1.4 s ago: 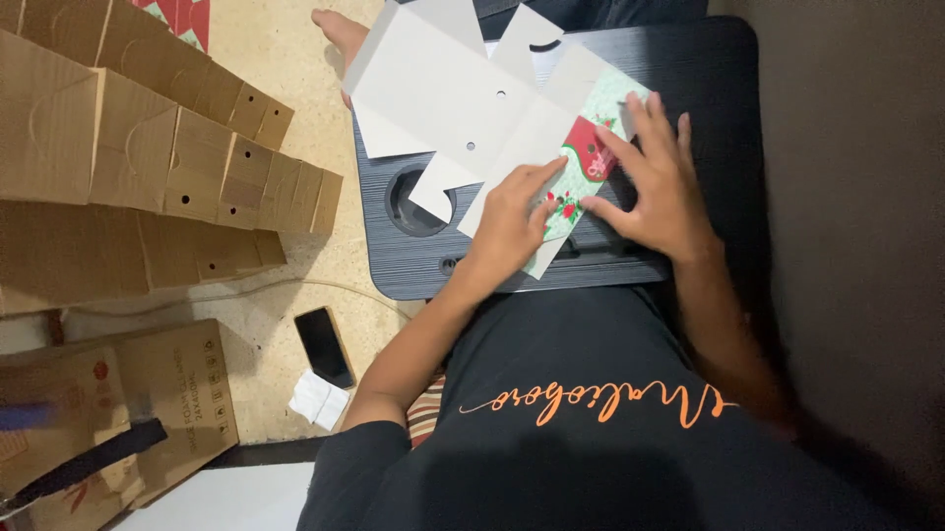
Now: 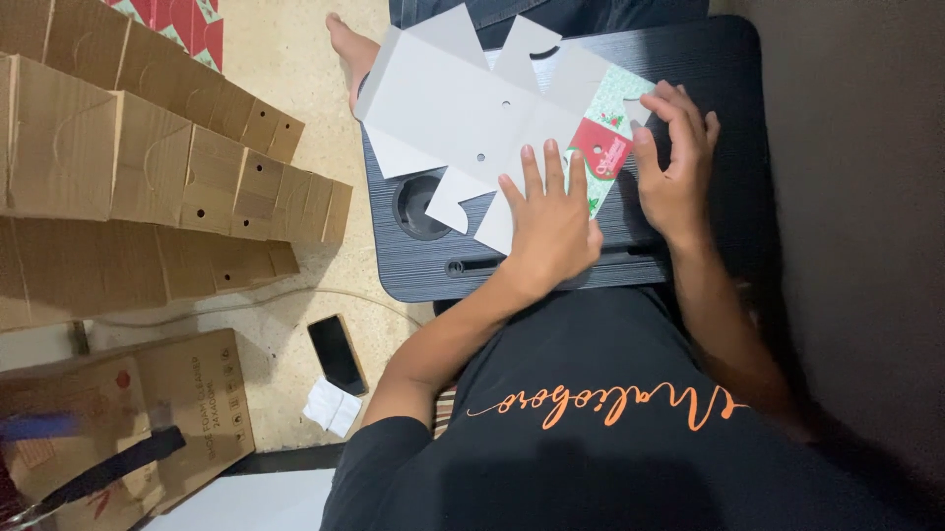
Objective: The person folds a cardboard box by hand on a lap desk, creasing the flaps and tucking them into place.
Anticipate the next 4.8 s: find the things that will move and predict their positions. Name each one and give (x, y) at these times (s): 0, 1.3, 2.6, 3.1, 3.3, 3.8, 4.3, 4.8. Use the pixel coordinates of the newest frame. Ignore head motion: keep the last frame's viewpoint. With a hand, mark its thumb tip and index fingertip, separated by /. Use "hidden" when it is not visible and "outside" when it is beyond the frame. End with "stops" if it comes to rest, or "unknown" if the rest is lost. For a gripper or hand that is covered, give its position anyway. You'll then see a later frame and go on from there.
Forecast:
printed cardboard box blank: (505, 133) (543, 118) stops
left hand: (590, 224)/(577, 155) (563, 193)/(537, 125) (572, 195)/(505, 118) (573, 198)/(508, 119) stops
right hand: (640, 130)/(641, 104) (575, 181)/(600, 120) (589, 166)/(641, 81) (635, 136)/(631, 90) (629, 137)/(632, 93) (579, 184)/(611, 97) (621, 143)/(619, 97) (592, 171)/(608, 105)

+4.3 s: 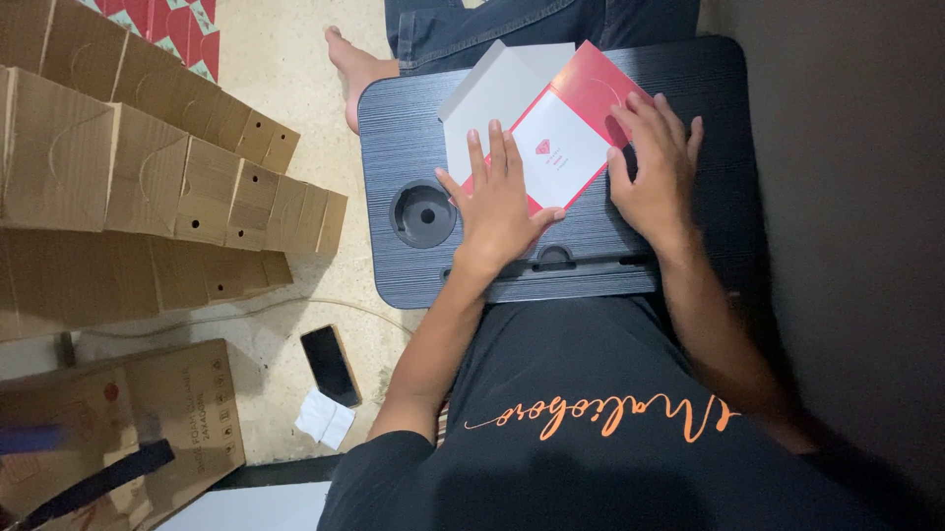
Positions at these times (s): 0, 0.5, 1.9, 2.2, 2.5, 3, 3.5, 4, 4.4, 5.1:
printed cardboard box blank: (545, 133) (540, 136) (597, 78) (566, 98) (560, 117) (559, 126) (644, 124) (615, 184) (584, 179) (517, 194)
left hand: (567, 211)/(503, 133) (563, 214)/(502, 134) (615, 125)/(569, 23) (595, 171)/(531, 72) (585, 196)/(519, 110) (581, 211)/(533, 112) (528, 198)/(558, 191) (502, 205)/(513, 237) (463, 207)/(506, 186) (518, 212)/(495, 152)
right hand: (614, 155)/(612, 111) (586, 182)/(601, 119) (698, 47)/(718, 67) (651, 111)/(646, 86) (632, 147)/(622, 115) (642, 139)/(642, 104) (761, 177)/(785, 142) (737, 176)/(770, 130) (667, 238)/(690, 143) (549, 284)/(544, 182)

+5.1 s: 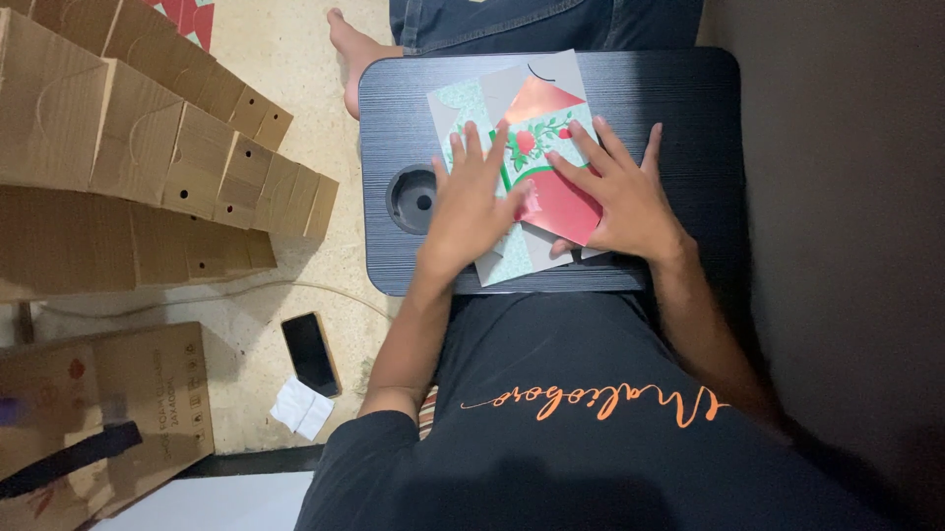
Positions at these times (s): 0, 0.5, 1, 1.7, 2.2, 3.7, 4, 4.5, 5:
printed cardboard box blank: (524, 170) (525, 167) (527, 171) (527, 168) (541, 180) stops
left hand: (524, 187)/(505, 128) (535, 220)/(512, 142) (527, 221)/(517, 146) (527, 218)/(527, 143) (533, 229)/(543, 151) stops
right hand: (549, 258)/(549, 160) (590, 203)/(583, 154) (590, 208)/(574, 151) (602, 170)/(594, 114) (598, 235)/(593, 117) (617, 143)/(597, 113) (622, 129)/(611, 99) (609, 183)/(616, 97) (605, 196)/(619, 96)

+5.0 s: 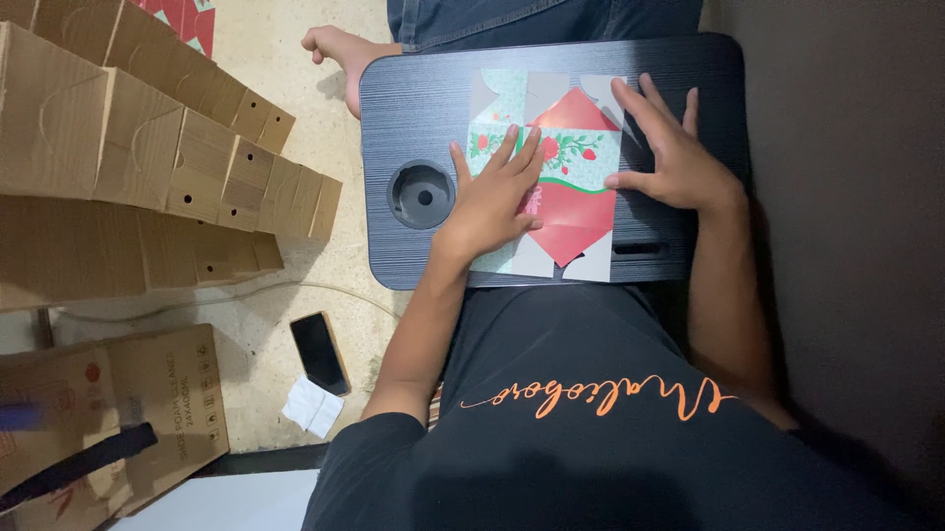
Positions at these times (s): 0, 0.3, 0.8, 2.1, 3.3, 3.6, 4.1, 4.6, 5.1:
printed cardboard box blank: (546, 176) (548, 174) (547, 172) (547, 172) (539, 97) stops
left hand: (539, 225)/(547, 144) (540, 224)/(547, 143) (541, 222)/(548, 141) (569, 190)/(559, 116) (571, 225)/(559, 175) (577, 217)/(561, 134) (573, 203)/(559, 149) (572, 202)/(568, 146) (574, 210)/(569, 147)
right hand: (607, 189)/(618, 86) (617, 156)/(606, 95) (633, 130)/(610, 98) (597, 157)/(611, 94) (606, 161)/(621, 161) (589, 184)/(598, 160) (578, 206)/(587, 166) (578, 208)/(583, 135) (576, 177)/(638, 85)

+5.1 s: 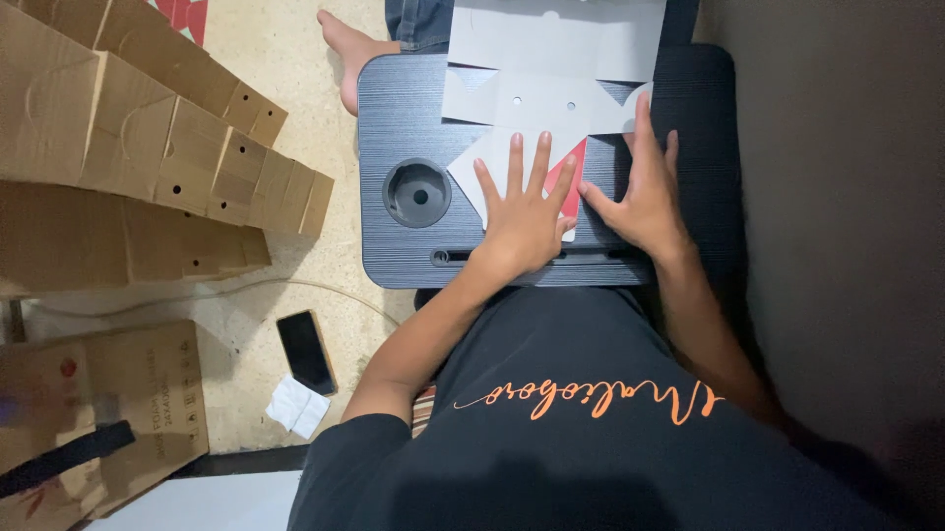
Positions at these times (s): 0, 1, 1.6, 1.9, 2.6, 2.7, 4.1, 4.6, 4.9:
printed cardboard box blank: (543, 111) (545, 116) (545, 115) (547, 115) (555, 114) (554, 114) (555, 112) (558, 114) (553, 131)
left hand: (575, 219)/(572, 157) (571, 215)/(573, 162) (574, 217)/(563, 157) (577, 224)/(564, 159) (575, 231)/(569, 160) (575, 232)/(568, 160) (588, 231)/(568, 152) (571, 189)/(557, 186) (560, 215)/(542, 227)
right hand: (579, 187)/(643, 100) (590, 146)/(666, 64) (579, 196)/(637, 99) (574, 218)/(615, 119) (586, 148)/(649, 62) (588, 143)/(644, 58) (590, 169)/(657, 100) (577, 170)/(582, 134) (576, 183)/(583, 185)

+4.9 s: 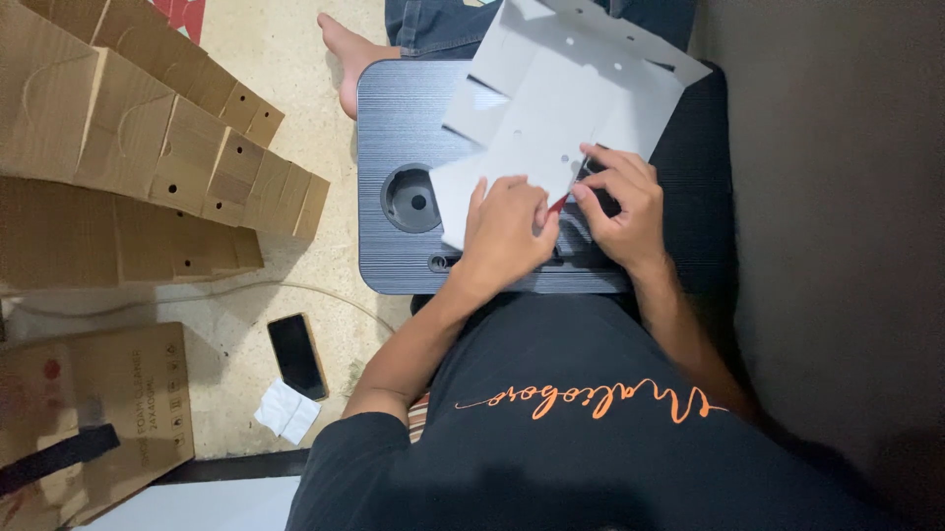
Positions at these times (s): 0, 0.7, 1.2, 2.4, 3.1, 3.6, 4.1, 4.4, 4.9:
left hand: (555, 219)/(537, 230) (544, 234)/(539, 173) (562, 227)/(556, 173) stops
right hand: (571, 187)/(578, 190) (565, 199)/(562, 190) (567, 198)/(577, 221) (592, 162)/(585, 160) (579, 184)/(583, 208) (568, 197)/(575, 217) (587, 175)/(580, 190) (591, 170)/(582, 168) (563, 198)/(577, 222)

